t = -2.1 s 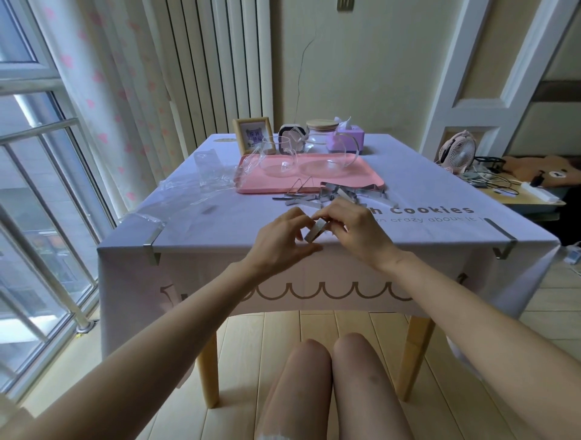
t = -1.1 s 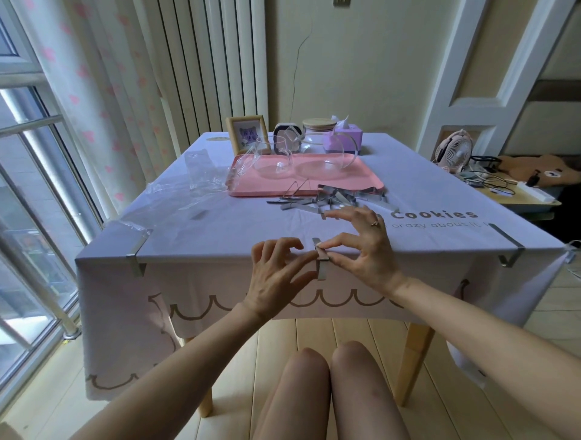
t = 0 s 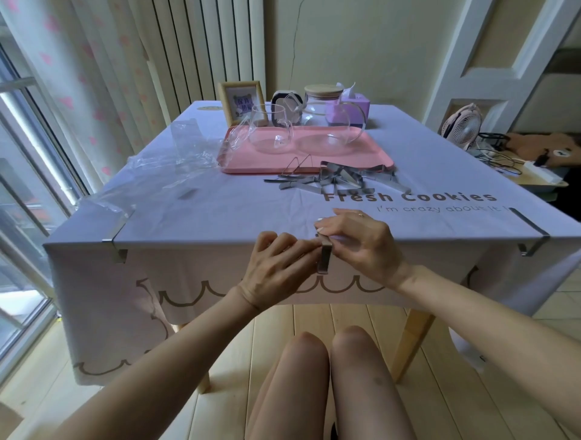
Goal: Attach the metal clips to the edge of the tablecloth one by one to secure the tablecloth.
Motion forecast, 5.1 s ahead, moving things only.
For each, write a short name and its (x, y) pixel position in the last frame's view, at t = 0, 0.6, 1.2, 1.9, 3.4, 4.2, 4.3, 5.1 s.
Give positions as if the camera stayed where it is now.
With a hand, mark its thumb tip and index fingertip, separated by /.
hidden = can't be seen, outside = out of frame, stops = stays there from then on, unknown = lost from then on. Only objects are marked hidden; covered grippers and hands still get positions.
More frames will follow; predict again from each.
metal tablecloth clip: (324, 254) (325, 263) (322, 251) (320, 247) (317, 229) (319, 236) (320, 234) (323, 238)
left hand: (318, 250)/(318, 244) (321, 271)/(320, 260) (327, 270)/(314, 259) (332, 272)/(312, 208) (319, 257)/(306, 215) (318, 254)/(315, 215) (318, 254)/(315, 215) (346, 240)/(325, 213)
right hand: (321, 239)/(322, 230) (327, 243)/(324, 240) (326, 239)/(321, 235) (317, 265)/(317, 230) (319, 251)/(327, 222) (320, 249)/(324, 228) (319, 247)/(324, 229) (327, 231)/(329, 222)

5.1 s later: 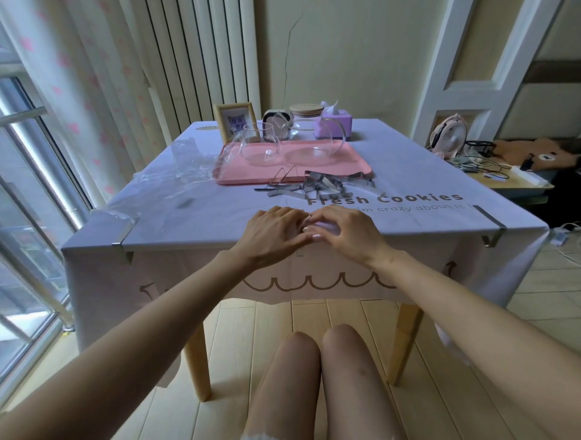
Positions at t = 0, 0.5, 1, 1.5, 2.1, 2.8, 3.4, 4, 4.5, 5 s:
metal tablecloth clip: hidden (329, 196) (331, 200) (357, 203) (423, 180) stops
metal tablecloth clip: hidden hidden hidden (324, 203) (366, 199) (400, 197) (431, 189) (436, 190) stops
metal tablecloth clip: hidden hidden hidden hidden hidden hidden hidden (359, 178) (359, 158) (340, 187)
metal tablecloth clip: hidden hidden hidden hidden hidden hidden hidden hidden (327, 170) (327, 187)
left hand: (322, 235)/(307, 215) (307, 200)/(305, 189) (307, 199)/(311, 195) (308, 202)/(316, 202) (352, 197)/(360, 196) (382, 192)/(391, 193) (385, 184)/(385, 173) (305, 181)/(306, 176) (316, 174)/(313, 170) (330, 195)/(324, 181)
right hand: (307, 229)/(310, 222) (338, 197)/(328, 190) (337, 202)/(338, 202) (367, 201)/(362, 198) (447, 187)/(440, 188) (431, 182)/(426, 180) (437, 189)/(441, 186) (373, 189)/(374, 189) (364, 168)/(367, 167) (341, 192)/(337, 189)

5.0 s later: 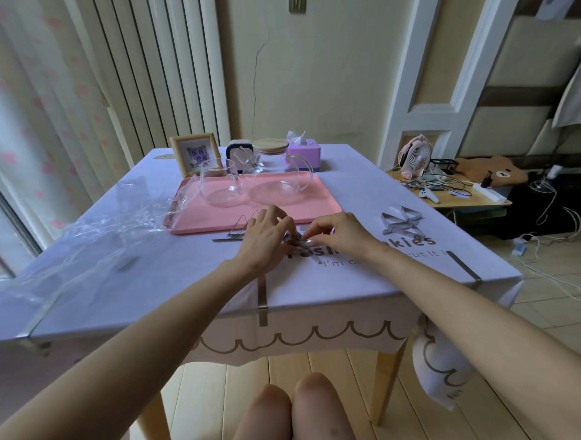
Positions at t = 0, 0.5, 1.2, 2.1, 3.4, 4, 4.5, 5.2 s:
metal tablecloth clip: (307, 242) (318, 222) (166, 151) (146, 173) (151, 180) stops
metal tablecloth clip: (292, 239) (289, 236) (125, 157) (123, 189) (128, 189) stops
metal tablecloth clip: hidden hidden (277, 233) hidden (274, 235) (273, 233) (292, 236) (366, 183)
metal tablecloth clip: hidden hidden (234, 236) hidden (250, 235) (254, 225) (282, 209) (353, 196)
left hand: (297, 245)/(291, 229) (285, 247)/(278, 243) (120, 165)/(107, 162) (108, 187)/(113, 182) (239, 241)/(241, 226) (253, 234)/(244, 222) (286, 219)/(276, 220) (367, 192)/(357, 197)
right hand: (308, 242)/(304, 239) (341, 228)/(339, 228) (185, 155)/(178, 156) (152, 168)/(156, 160) (287, 243)/(277, 238) (287, 233)/(285, 232) (306, 227)/(301, 227) (368, 181)/(368, 179)

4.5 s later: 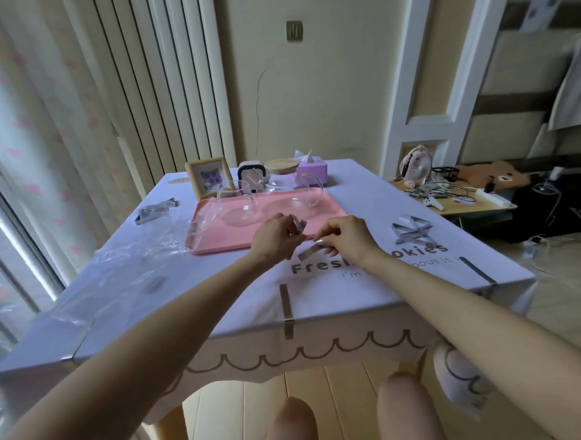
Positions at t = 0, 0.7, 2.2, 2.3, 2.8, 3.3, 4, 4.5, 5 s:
metal tablecloth clip: (311, 250) (377, 196) (458, 69) (445, 76) (410, 78) (364, 100) (307, 114) (290, 131) (265, 143)
metal tablecloth clip: (299, 225) (363, 211) (427, 106) (419, 107) (389, 102) (349, 121) (299, 133) (290, 147) (266, 165)
left hand: (303, 234)/(294, 236) (378, 205)/(369, 210) (441, 90)/(445, 94) (431, 91)/(434, 96) (397, 91)/(403, 92) (355, 111)/(360, 112) (307, 128)/(310, 123) (298, 141)/(297, 138) (273, 156)/(272, 159)
right hand: (323, 241)/(319, 241) (378, 195)/(378, 193) (447, 87)/(442, 84) (434, 89)/(431, 91) (396, 89)/(405, 86) (353, 105)/(355, 105) (299, 118)/(298, 119) (288, 136)/(284, 137) (261, 147)/(260, 150)

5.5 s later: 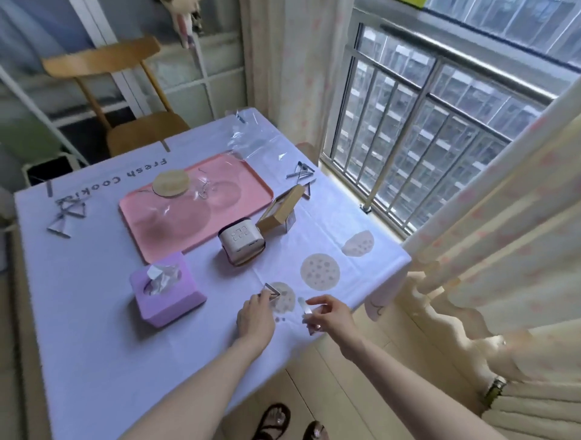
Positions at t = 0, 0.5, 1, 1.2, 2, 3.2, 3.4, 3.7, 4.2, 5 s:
metal tablecloth clip: (307, 314) (302, 292) (353, 290) (377, 287) (392, 280) (395, 287) (394, 288) (395, 287) (389, 286) (383, 283)
metal tablecloth clip: (272, 292) (280, 303) (288, 314) stops
left hand: (270, 312)/(268, 293) (289, 288)/(291, 283) (336, 277)/(336, 280) (361, 273)/(362, 276) (374, 287)/(383, 278) (384, 275)/(383, 273) (385, 274)/(380, 276) (384, 274)/(381, 276) (383, 285)/(383, 272) (388, 288)/(372, 270)
right hand: (306, 322)/(308, 308) (310, 308)/(308, 293) (360, 311)/(357, 297) (381, 302)/(384, 304) (397, 296)/(395, 295) (389, 289)/(391, 292) (389, 292)/(388, 294) (390, 291)/(392, 291) (382, 289)/(381, 289) (382, 288)/(375, 283)

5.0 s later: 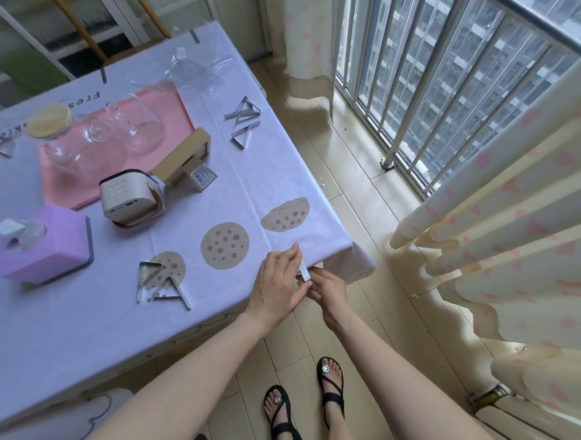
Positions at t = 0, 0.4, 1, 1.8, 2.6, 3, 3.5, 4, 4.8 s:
metal tablecloth clip: (304, 271) (304, 271) (303, 271) (302, 268) (295, 252) stops
metal tablecloth clip: (172, 292) (172, 292) (172, 292) (172, 292) (172, 292) (172, 292) (172, 292) (162, 295) (45, 374)
left hand: (307, 280)/(297, 252) (307, 281)/(297, 260) (303, 284)/(298, 260) (303, 282)/(301, 263) (305, 294)/(303, 272) (258, 278)/(260, 260) (172, 308)/(169, 294) (135, 310)/(137, 307) (44, 392)/(32, 392)
right hand: (306, 277)/(299, 269) (314, 297)/(310, 284) (304, 306)/(303, 281) (305, 295)/(299, 272) (306, 290)/(297, 269) (276, 291)/(271, 279) (195, 298)/(200, 290) (178, 298)/(182, 302) (18, 368)/(26, 383)

